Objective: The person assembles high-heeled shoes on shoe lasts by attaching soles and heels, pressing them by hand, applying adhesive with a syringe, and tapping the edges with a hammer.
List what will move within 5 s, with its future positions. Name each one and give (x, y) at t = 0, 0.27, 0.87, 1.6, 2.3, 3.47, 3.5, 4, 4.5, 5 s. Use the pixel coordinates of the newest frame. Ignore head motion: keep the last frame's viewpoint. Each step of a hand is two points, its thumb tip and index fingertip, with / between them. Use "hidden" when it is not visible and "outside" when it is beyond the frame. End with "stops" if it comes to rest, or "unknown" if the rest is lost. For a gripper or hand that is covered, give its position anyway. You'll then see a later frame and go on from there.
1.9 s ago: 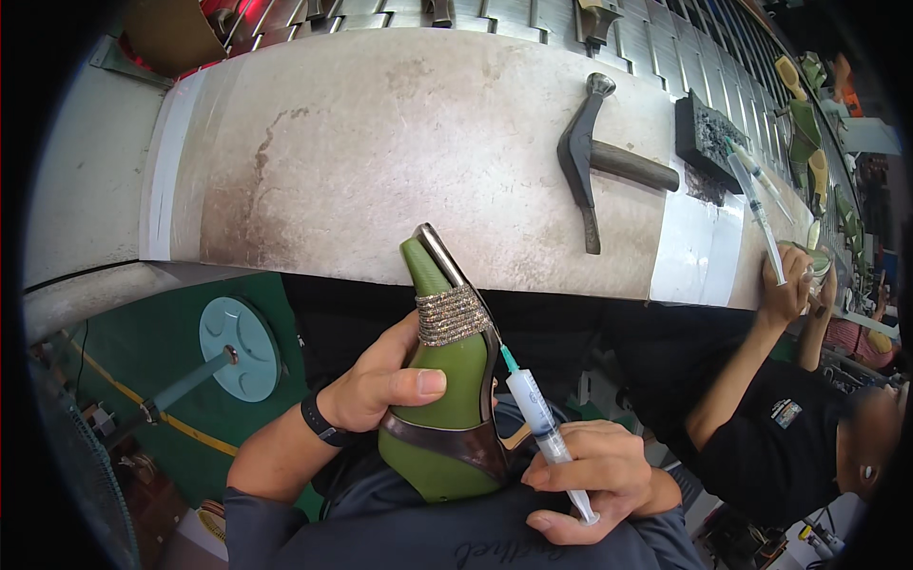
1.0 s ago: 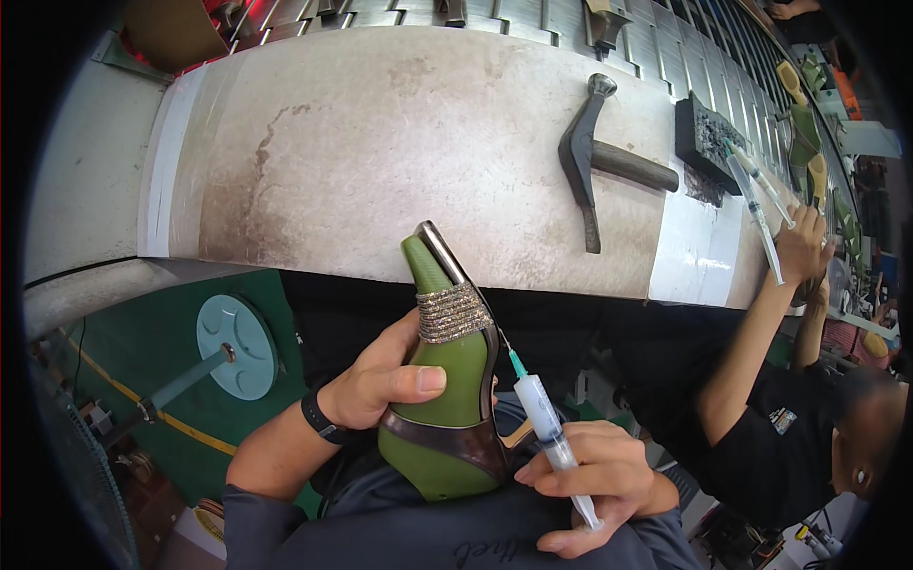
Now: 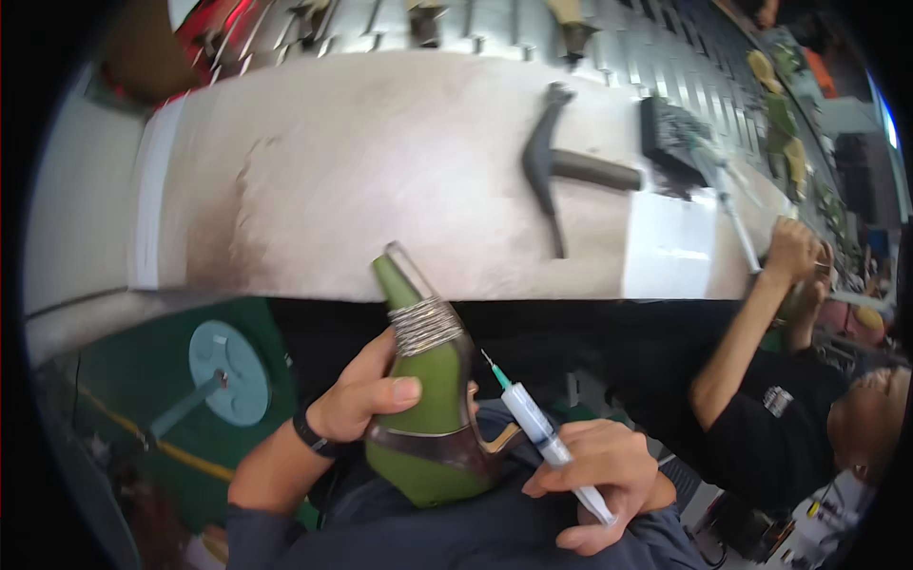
green lasted shoe with rhinestone strap: (431, 392) (425, 396) (427, 397) (425, 400) (497, 379) (498, 398) (495, 400) (470, 408) (432, 328) (212, 97)
adhesive syringe with green tip: (539, 432) (708, 245) (705, 187) stops
left hand: (412, 386)/(456, 324) (404, 376)/(451, 324) (421, 384)/(464, 344) (419, 382)/(468, 352) (445, 350)/(446, 315) (433, 375)/(432, 302) (430, 388)/(429, 301) (410, 398)/(360, 292) (322, 379)/(321, 196) (203, 136)/(210, 92)
right hand: (545, 508)/(547, 457) (710, 288)/(706, 241) (544, 340)/(541, 319) (473, 331)/(473, 319) (573, 405)/(546, 370) (549, 439)/(531, 380) (544, 445)/(529, 381) (531, 448)/(504, 386) (515, 409)/(498, 322) (425, 63)/(443, 48)

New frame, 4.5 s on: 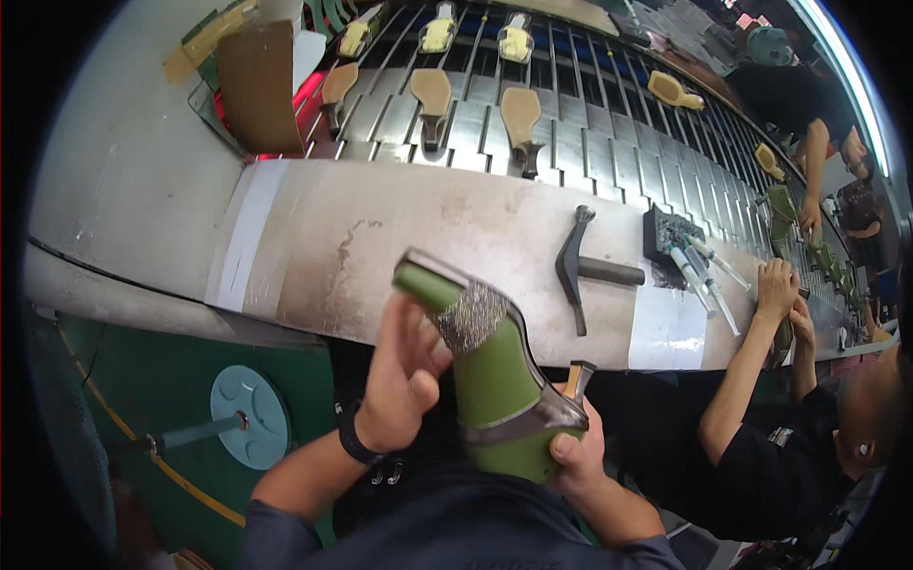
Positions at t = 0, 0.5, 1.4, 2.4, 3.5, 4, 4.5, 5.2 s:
green lasted shoe with rhinestone strap: (495, 373) (342, 171) (326, 55) (326, 96) (285, 79) hidden hidden (271, 90)
tan sole with metallic heel: (522, 125) (522, 125) (522, 125) (522, 125) (559, 163) (546, 170) stops
left hand: (429, 385)/(424, 272) (335, 203)/(336, 169) (333, 84)/(309, 63) (283, 105)/(263, 119) (285, 88)/(282, 86) (261, 92)/(271, 81) (256, 94)/(269, 80) (487, 60)/(459, 40)
right hand: (550, 439)/(536, 384) (497, 186)/(508, 174) (480, 208)/(487, 202) (468, 206)/(474, 200) (532, 151)/(536, 148) (515, 166)/(529, 157) (505, 167)/(520, 157) (525, 158)/(533, 140)

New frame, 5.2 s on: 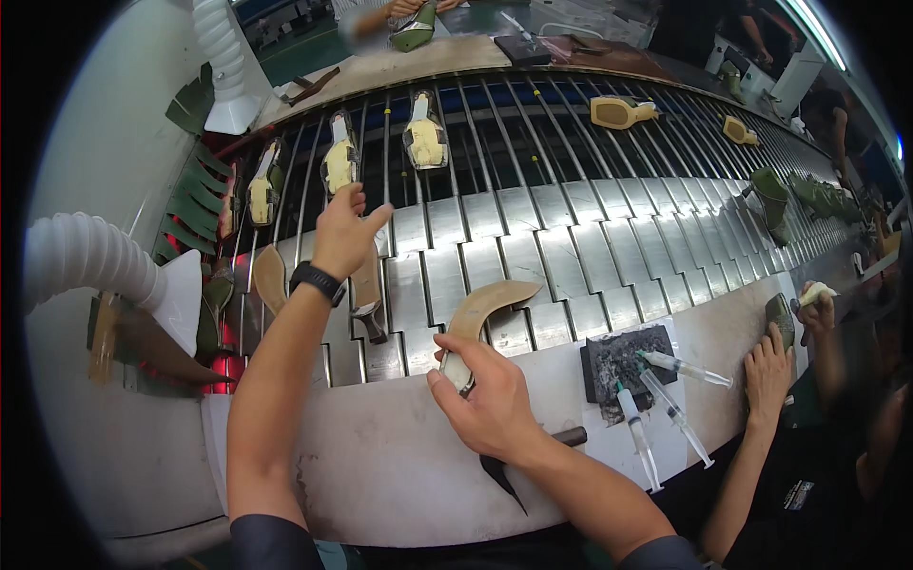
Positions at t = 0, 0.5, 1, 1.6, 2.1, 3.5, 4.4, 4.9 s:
tan sole with metallic heel: (478, 313) (478, 321) (498, 332) (380, 466) (391, 466) outside outside outside
green lasted upper with rhinestone strap: (424, 134) (421, 125) (276, 465) (288, 499) (289, 495) outside outside outside
left hand: (387, 202)/(354, 180) (436, 153)/(384, 134) (313, 492)/(245, 458) (300, 517)/(272, 504) (304, 525)/(274, 509) outside/(242, 536) outside outside
right hand: (435, 372)/(442, 336) (429, 396)/(434, 357) (448, 364)/(459, 327) (379, 494)/(389, 479) (396, 494)/(435, 515) outside outside outside

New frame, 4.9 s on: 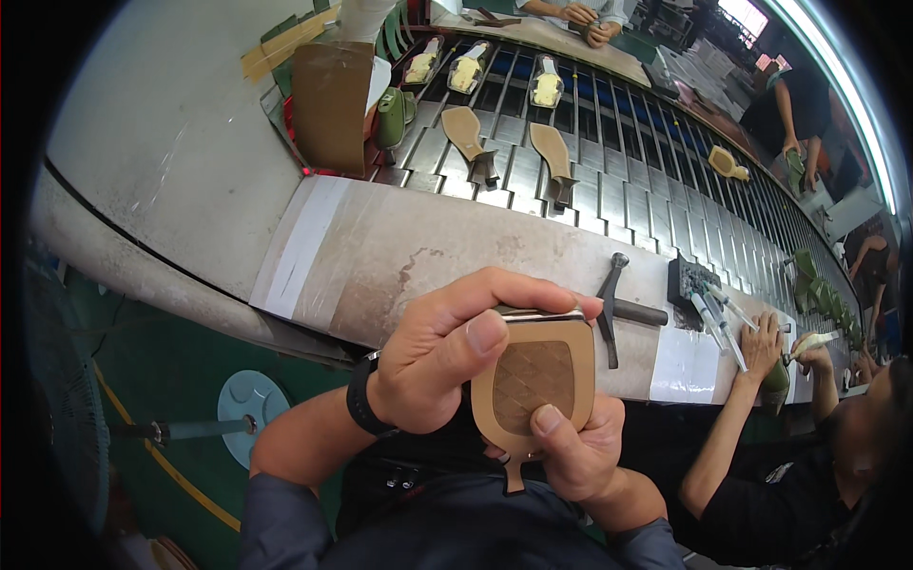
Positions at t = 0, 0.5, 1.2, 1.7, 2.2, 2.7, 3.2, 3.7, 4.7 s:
tan sole with metallic heel: (531, 388) (511, 433) (561, 327) (561, 321) (464, 406) (377, 432) (349, 372) (350, 366) (533, 419)
green lasted upper with rhinestone strap: (521, 316) (463, 374) (498, 341) (495, 346) (453, 319) (412, 375) (403, 342) (406, 339) (498, 407)
left hand: (501, 328)/(560, 294) (518, 367)/(508, 353) (507, 211)/(567, 208) (530, 255)/(568, 191) (371, 307)/(433, 283) (362, 349)/(355, 327) (332, 284)/(312, 272) (326, 265)/(309, 255) (530, 292)/(539, 318)
right hand: (534, 403)/(498, 403) (477, 442)/(467, 457) (582, 337)/(532, 331) (583, 332)/(537, 329) (496, 427)/(472, 428) (407, 455)/(424, 458) (410, 417)/(438, 421) (418, 395)/(442, 396) (579, 436)/(607, 378)

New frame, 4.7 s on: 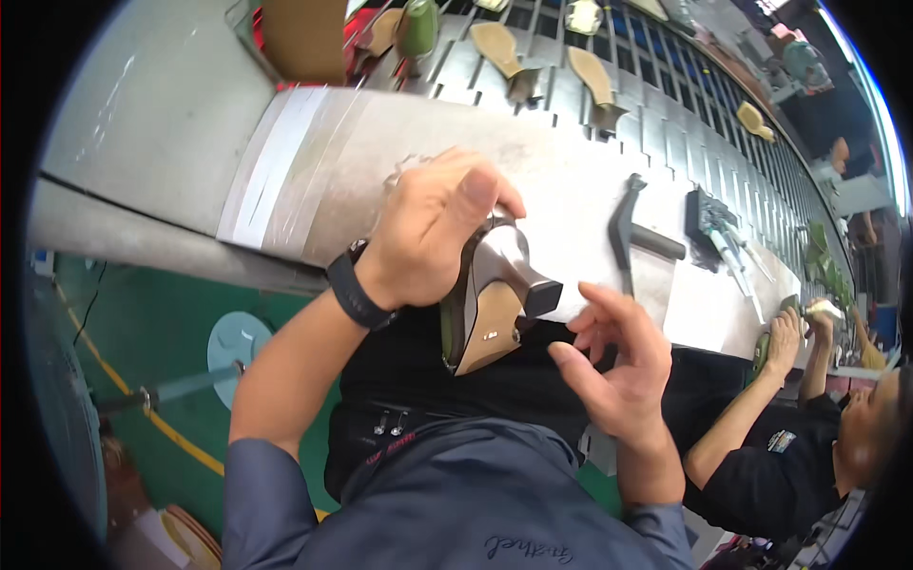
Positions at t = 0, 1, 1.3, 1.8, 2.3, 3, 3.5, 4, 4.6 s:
tan sole with metallic heel: (495, 313) (471, 319) (472, 322) (517, 261) (513, 251) (510, 252) (506, 241) (491, 250) (474, 262)
green lasted upper with rhinestone strap: (456, 299) (442, 287) (441, 295) (479, 255) (476, 249) (474, 250) (469, 243) (455, 248) (480, 209)
left hand: (480, 166)/(507, 209) (389, 169)/(495, 207) (406, 155)/(500, 195) (533, 113)/(543, 136) (487, 80)/(539, 130) (470, 75)/(533, 134) (480, 78)/(530, 134) (468, 104)/(495, 124) (445, 287)/(465, 215)
right hand: (555, 344)/(584, 280) (498, 288)/(496, 245) (499, 277)/(492, 232) (523, 206)/(542, 213) (491, 175)/(522, 216) (491, 196)/(529, 207) (494, 253)/(533, 244) (464, 193)/(516, 193) (492, 260)/(493, 169)

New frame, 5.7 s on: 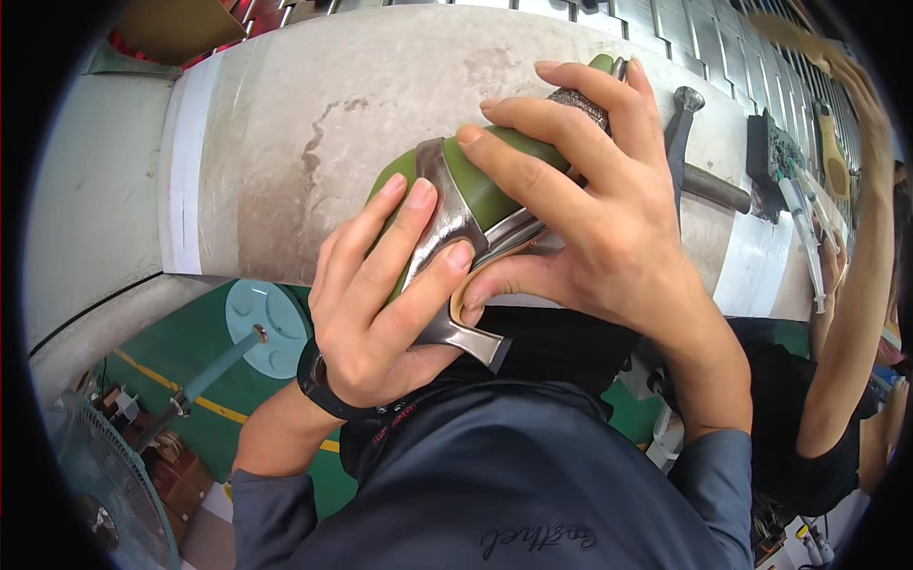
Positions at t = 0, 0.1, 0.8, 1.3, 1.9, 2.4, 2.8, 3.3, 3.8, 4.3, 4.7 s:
tan sole with metallic heel: (492, 268) (492, 264) (480, 270) (536, 240) (562, 212) (578, 187) (579, 192) (571, 185) (571, 169) (566, 165) (521, 210)
green lasted upper with rhinestone strap: (478, 192) (477, 190) (474, 193) (511, 185) (514, 176) (534, 175) (541, 179) (540, 174) (534, 170) (528, 175) (478, 184)
cobbler's hammer: (690, 178) (690, 178) (690, 178) (690, 178) (694, 193) (727, 272) (765, 224) (767, 205) (758, 100) (623, 336) (532, 367)
left hand: (457, 286)/(461, 233) (457, 289)/(464, 235) (487, 345)/(442, 210) (501, 253)/(492, 106) (510, 234)/(491, 108) (545, 224)/(591, 68) (539, 225)/(597, 70) (543, 222)/(595, 63) (528, 221)/(574, 60) (519, 225)/(564, 55) (469, 170)/(507, 79)
right hand: (481, 291)/(481, 138) (482, 285)/(482, 138) (513, 266)/(477, 150) (552, 234)/(539, 97) (686, 171)/(700, 130) (645, 221)/(661, 175) (668, 163)/(654, 130) (665, 163)/(658, 128) (674, 50)/(656, 47) (554, 266)/(578, 227) (502, 299)/(516, 261)

